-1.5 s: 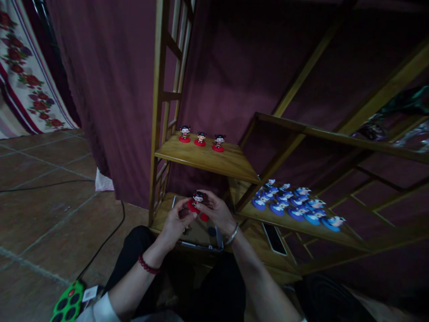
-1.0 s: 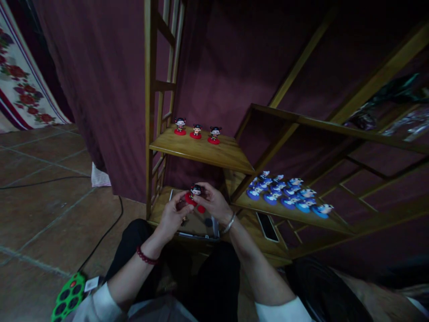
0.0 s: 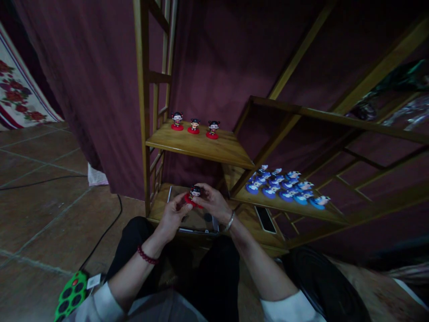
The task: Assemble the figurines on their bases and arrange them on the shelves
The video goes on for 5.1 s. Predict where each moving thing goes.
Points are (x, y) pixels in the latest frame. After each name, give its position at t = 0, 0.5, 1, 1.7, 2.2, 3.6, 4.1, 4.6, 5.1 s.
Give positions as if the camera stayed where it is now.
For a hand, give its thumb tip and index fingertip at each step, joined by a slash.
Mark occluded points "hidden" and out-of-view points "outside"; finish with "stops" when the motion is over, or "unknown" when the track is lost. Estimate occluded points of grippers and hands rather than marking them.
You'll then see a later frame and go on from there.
black-haired figurine on a red base: (194, 195) (195, 188) (195, 186) (195, 182) (196, 173) (211, 152) (215, 143) (208, 137) (199, 134)
left hand: (194, 203)/(193, 192) (194, 198)/(192, 184) (194, 197)/(192, 183) (196, 195)/(191, 180) (195, 188)/(192, 171) (202, 169)/(203, 155) (201, 166)/(209, 148) (199, 162)/(208, 144) (197, 159)/(202, 143)
right hand: (192, 198)/(193, 189) (197, 189)/(196, 175) (197, 192)/(194, 183) (196, 192)/(192, 181) (198, 190)/(193, 175) (209, 170)/(209, 154) (212, 158)/(213, 143) (205, 151)/(208, 140) (196, 146)/(198, 134)

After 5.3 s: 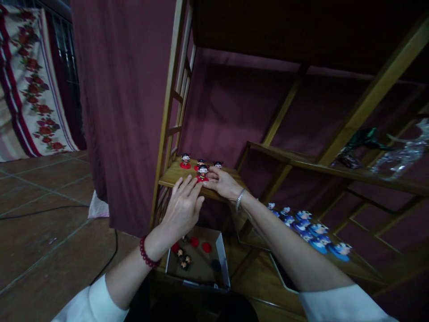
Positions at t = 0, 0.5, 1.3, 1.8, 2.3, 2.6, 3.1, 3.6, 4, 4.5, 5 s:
black-haired figurine on a red base: (202, 174) (201, 171) (195, 168) (187, 166) stops
left hand: (202, 198)/(206, 184) (203, 194)/(203, 182) (199, 186)/(195, 176) (192, 183)/(189, 174) (192, 183)/(188, 174) (191, 183)/(188, 174) (191, 183)/(188, 174) (191, 185)/(190, 175) (198, 201)/(204, 188) (197, 235)/(211, 219) (194, 265)/(204, 255)
right hand: (200, 185)/(201, 171) (199, 183)/(201, 169) (192, 178)/(195, 163) (186, 177)/(187, 163) (186, 176)/(186, 162) (185, 176)/(185, 163) (185, 177)/(184, 165) (190, 176)/(192, 164) (201, 181)/(197, 169) (208, 209)/(198, 198) (201, 248)/(193, 241)

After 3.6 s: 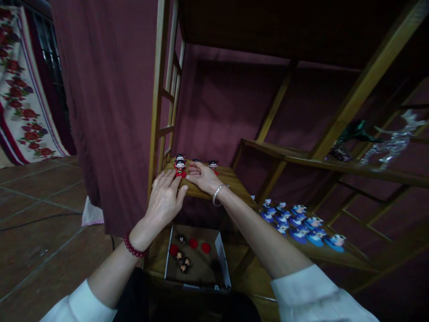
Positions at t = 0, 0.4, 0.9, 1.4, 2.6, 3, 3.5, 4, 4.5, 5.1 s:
black-haired figurine with a pale face: (182, 239) (182, 239) (182, 239) (182, 239) (182, 239) (182, 239) (182, 239) (182, 239) (184, 242) (196, 253)
left hand: (186, 187)/(185, 177) (194, 204)/(199, 189) (194, 239)/(207, 222) (193, 269)/(203, 258) (178, 273)/(181, 266) (178, 261)/(181, 251) (183, 247)/(185, 240) unknown
right hand: (185, 178)/(187, 165) (196, 182)/(192, 170) (205, 211)/(193, 201) (199, 251)/(191, 244) (191, 264)/(186, 258) (191, 260)/(186, 255) (193, 260)/(188, 255) (193, 260)/(189, 255) (194, 258)/(190, 253) (195, 261)/(190, 248)

